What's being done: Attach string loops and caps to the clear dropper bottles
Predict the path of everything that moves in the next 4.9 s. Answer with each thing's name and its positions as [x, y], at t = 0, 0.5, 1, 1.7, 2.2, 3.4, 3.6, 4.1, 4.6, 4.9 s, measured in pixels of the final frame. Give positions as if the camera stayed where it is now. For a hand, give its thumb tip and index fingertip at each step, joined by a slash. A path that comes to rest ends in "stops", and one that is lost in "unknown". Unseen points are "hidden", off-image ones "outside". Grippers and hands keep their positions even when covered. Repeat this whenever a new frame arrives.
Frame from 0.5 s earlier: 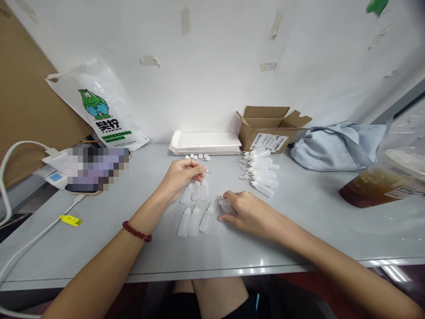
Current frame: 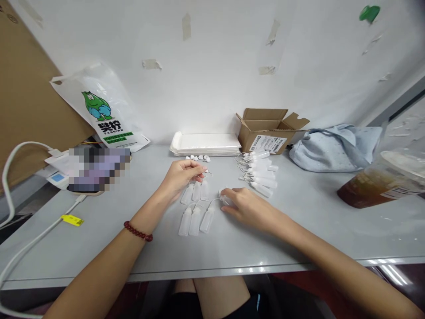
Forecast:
clear dropper bottle with string loop: [226, 200] [234, 179] [232, 179] [230, 183] [228, 181] [232, 184] [231, 186] [232, 184] [229, 178] [229, 177]
small white needle-tip cap: [205, 171] [209, 177] [219, 179] [216, 179] [215, 177] [221, 181] [220, 184] [221, 181] [216, 178] [219, 175]
left hand: [209, 168]/[204, 172] [213, 172]/[208, 176] [222, 181]/[226, 177] [220, 182]/[214, 173] [217, 182]/[219, 165] [223, 180]/[221, 178] [223, 180]/[221, 181] [223, 179]/[222, 177] [220, 172]/[216, 167] [221, 178]/[213, 175]
right hand: [226, 209]/[226, 205] [230, 180]/[228, 170] [228, 182]/[223, 172] [226, 182]/[222, 178] [226, 182]/[220, 179] [230, 177]/[226, 176] [229, 180]/[225, 178] [229, 177]/[225, 176] [231, 179]/[229, 178] [236, 172]/[237, 184]

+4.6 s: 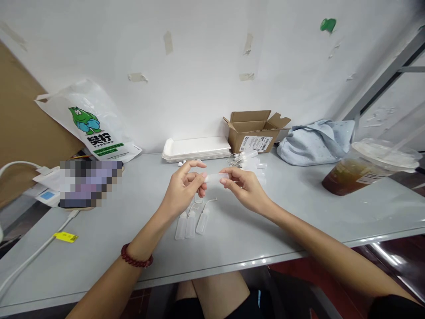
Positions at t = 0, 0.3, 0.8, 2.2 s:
clear dropper bottle with string loop: [218, 178] [219, 177] [218, 179] [229, 168]
small white needle-tip cap: [207, 179] [209, 177] [208, 179] [219, 168]
left hand: [209, 173]/[206, 169] [211, 179]/[203, 177] [212, 176]/[203, 170] [214, 175]/[208, 183]
right hand: [221, 178]/[219, 178] [225, 171]/[227, 183] [222, 174]/[222, 183] [232, 158]/[244, 175]

